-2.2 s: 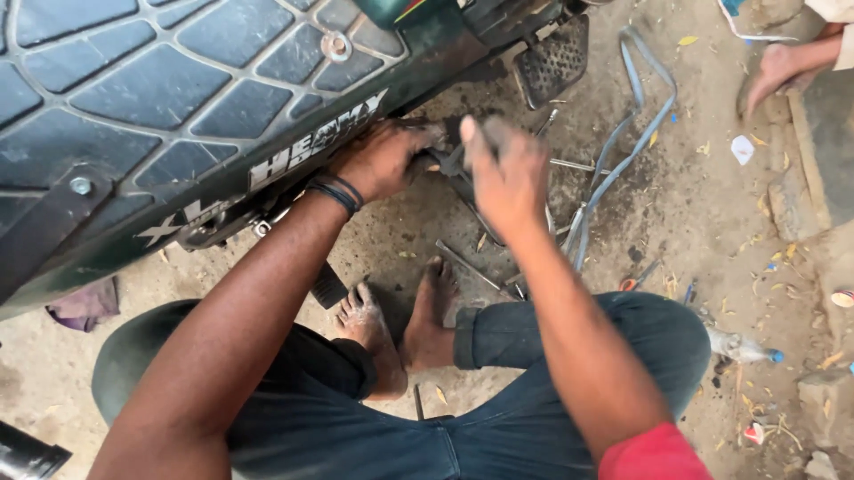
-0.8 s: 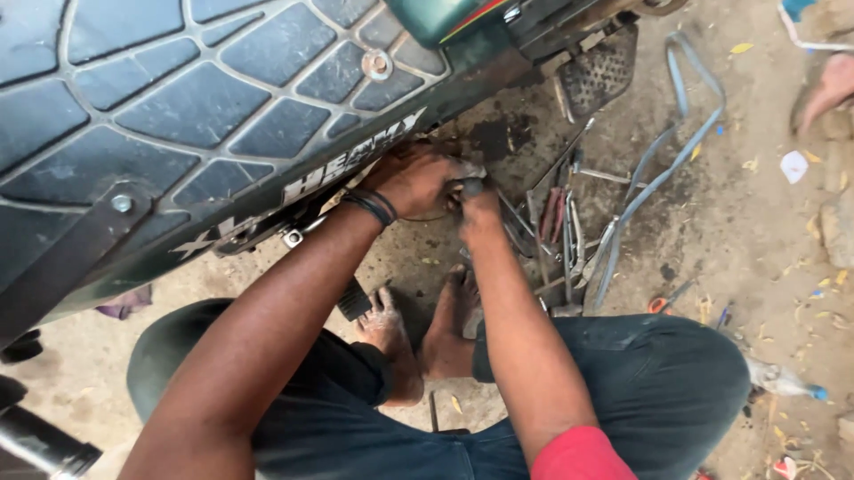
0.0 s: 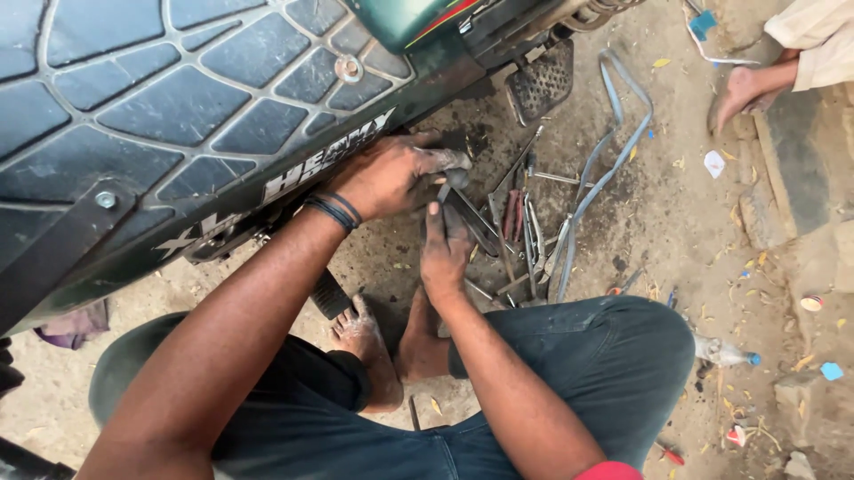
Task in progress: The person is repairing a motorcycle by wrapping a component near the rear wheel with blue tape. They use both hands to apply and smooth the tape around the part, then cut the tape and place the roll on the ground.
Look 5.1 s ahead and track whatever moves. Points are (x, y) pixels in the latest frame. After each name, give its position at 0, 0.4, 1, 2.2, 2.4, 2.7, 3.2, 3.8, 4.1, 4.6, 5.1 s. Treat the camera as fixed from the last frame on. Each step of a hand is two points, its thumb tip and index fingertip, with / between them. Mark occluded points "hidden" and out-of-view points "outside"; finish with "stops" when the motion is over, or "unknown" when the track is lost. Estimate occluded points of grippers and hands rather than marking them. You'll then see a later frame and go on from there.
short grey rubber strip: (443, 195) (448, 203) (478, 207) (433, 206) (454, 196) (433, 201) (461, 184) (438, 179) (441, 187) (449, 185) (456, 184)
left hand: (428, 194)/(440, 173) (423, 194)/(440, 174) (447, 178)/(460, 150) (435, 185)/(439, 167) (423, 188)/(436, 170) (430, 190)/(443, 159) (428, 181)/(450, 154) (430, 176)/(439, 162) (425, 178)/(445, 159) (421, 178)/(445, 150) (416, 183)/(446, 150)
right hand: (435, 203)/(427, 199) (433, 218)/(426, 222) (484, 227)/(502, 253) (421, 227)/(414, 244) (450, 209)/(443, 235) (421, 227)/(437, 253) (446, 158)/(444, 154) (422, 201)/(422, 187) (440, 203)/(431, 203) (426, 199)/(444, 219) (447, 157)/(442, 158)

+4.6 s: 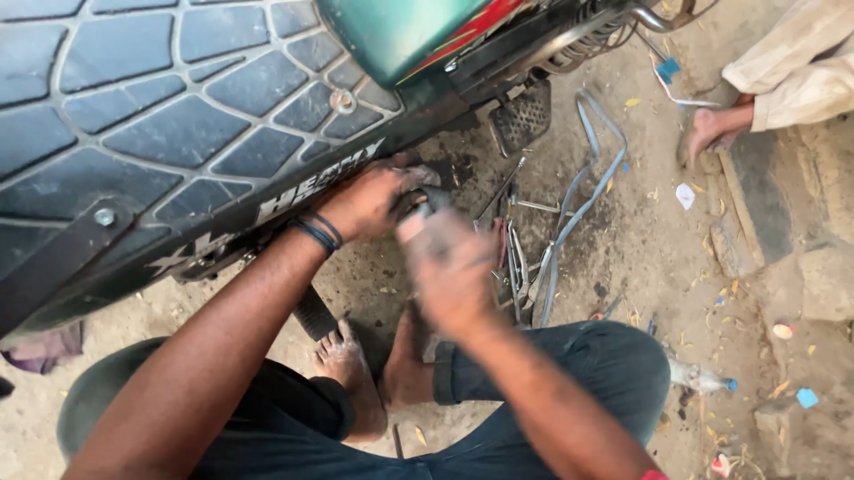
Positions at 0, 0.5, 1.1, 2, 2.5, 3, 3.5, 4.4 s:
short grey rubber strip: (431, 211) (438, 210) (419, 211) (440, 215) (451, 193) (445, 208) (441, 217) hidden
left hand: (404, 203)/(429, 178) (400, 208)/(430, 178) (407, 213)/(426, 182) (405, 220)/(435, 184) (392, 215)/(417, 168) (391, 202)/(420, 169) (397, 218)/(427, 184) (395, 210)/(416, 185)
right hand: (411, 223)/(427, 242) (429, 184)/(425, 185) (411, 221)/(405, 224) (438, 193)/(428, 201) (450, 168)/(461, 196) (420, 179)/(425, 192) (426, 193)/(421, 187) (424, 189)/(433, 203)

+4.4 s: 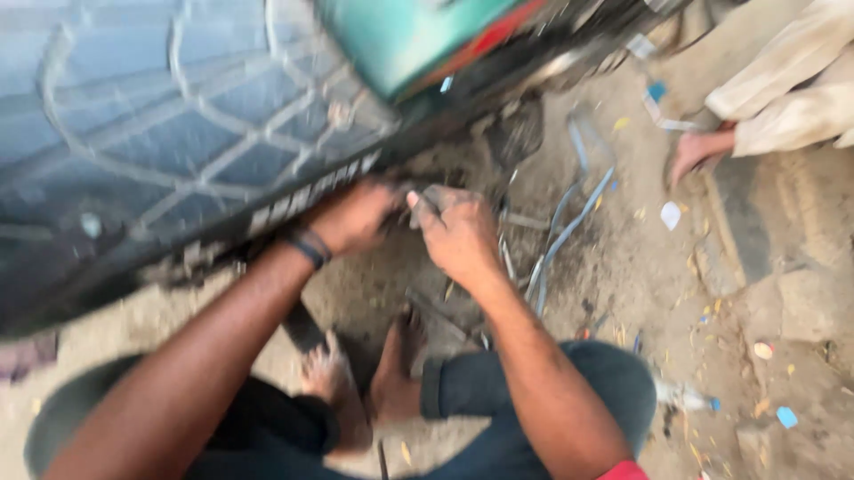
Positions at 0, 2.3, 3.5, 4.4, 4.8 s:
elbow-shaped spark plug cap: hidden (408, 215) (421, 220) stops
left hand: (388, 222)/(409, 198) (388, 213)/(398, 185) (402, 218)/(425, 182) (399, 217)/(417, 188) (399, 220)/(425, 182)
right hand: (417, 203)/(426, 217) outside (454, 220)/(447, 203) (455, 200)/(459, 189) (459, 205)/(465, 195)

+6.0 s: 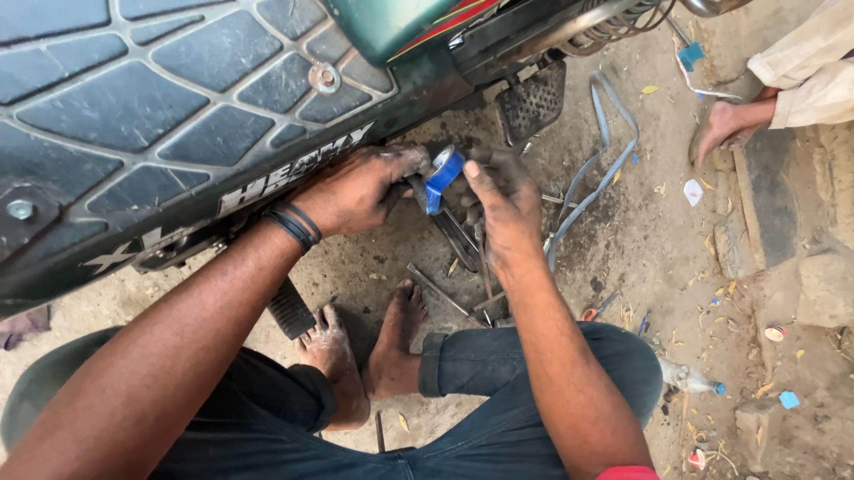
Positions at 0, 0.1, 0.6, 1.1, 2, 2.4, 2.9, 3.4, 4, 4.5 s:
blue tape roll: (446, 169) (444, 170) (488, 157) (451, 175) (434, 182) (441, 170) hidden hidden (397, 230) (470, 148)
left hand: (403, 188)/(428, 154) (399, 191)/(424, 159) (395, 192)/(420, 124) (395, 189)/(423, 131) (404, 194)/(425, 144) (409, 196)/(432, 150) (407, 192)/(438, 176) (407, 195)/(423, 183) (403, 189)/(422, 163) (407, 201)/(418, 155)
right hand: (469, 167)/(474, 155) (456, 170)/(469, 154) (492, 159)/(492, 134) (447, 166)/(439, 143) (425, 174)/(432, 153) (443, 159)/(455, 143) (420, 185)/(427, 175) (393, 206)/(403, 196) (367, 264)/(388, 242) (446, 167)/(458, 158)

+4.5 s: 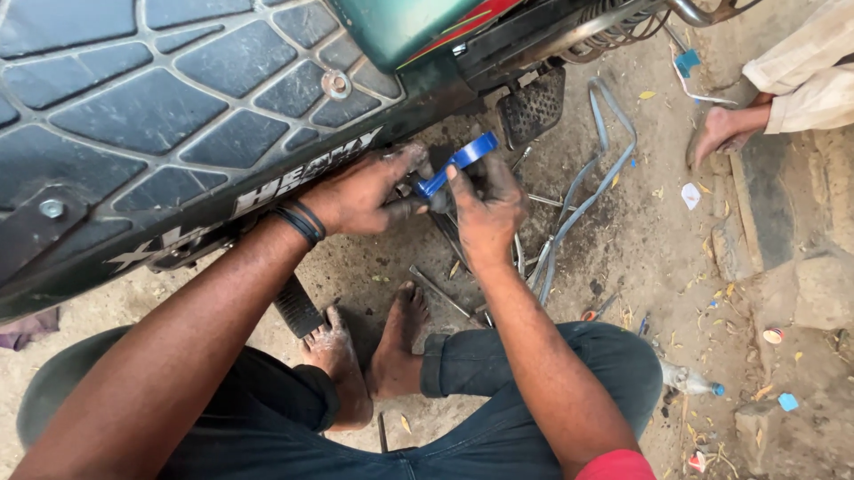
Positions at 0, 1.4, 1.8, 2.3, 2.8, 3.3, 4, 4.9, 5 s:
blue tape roll: (472, 152) (406, 214) (409, 216) (410, 241) (462, 164) (456, 189) (447, 229) hidden hidden
left hand: (410, 204)/(421, 159) (396, 203)/(413, 163) (393, 214)/(425, 160) (398, 200)/(425, 158) (401, 205)/(434, 156) (417, 206)/(431, 186) (416, 198)/(437, 172) (424, 206)/(437, 176) (419, 210)/(437, 186)
right hand: (449, 171)/(460, 162) (385, 226)/(405, 201) (387, 239)/(400, 217) (420, 270)/(394, 239) (454, 197)/(454, 158) (385, 245)/(418, 201) (435, 272)/(426, 219) (396, 241)/(408, 225) (403, 243)/(408, 222)

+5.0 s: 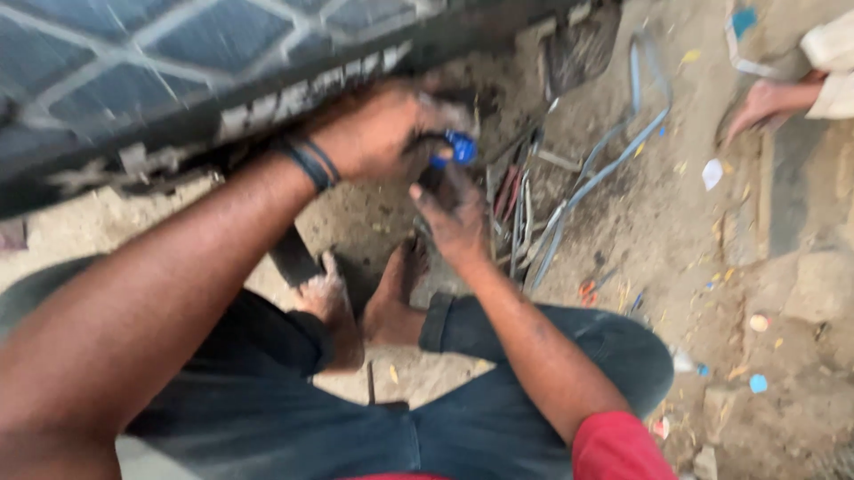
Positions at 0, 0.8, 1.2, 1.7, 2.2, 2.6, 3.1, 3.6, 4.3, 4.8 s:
blue tape roll: hidden (472, 197) (508, 117) (473, 153) (441, 184) (433, 166) (519, 140) (491, 145) (455, 157) (424, 167)
left hand: (437, 156)/(460, 129) (439, 147)/(446, 78) (434, 148)/(453, 83) (441, 159)/(449, 73) (438, 151)/(451, 81) (439, 139)/(450, 108) (449, 138)/(449, 104) (443, 138)/(443, 103) (441, 142)/(442, 102) (443, 122)/(448, 111)
right hand: (414, 191)/(422, 168) (460, 224)/(457, 220) (567, 128)/(519, 92) (440, 162)/(431, 152) (413, 200)/(433, 200) (411, 208)/(425, 177) (490, 184)/(535, 124) (423, 193)/(471, 148) (372, 216)/(416, 154) (411, 219)/(415, 169)

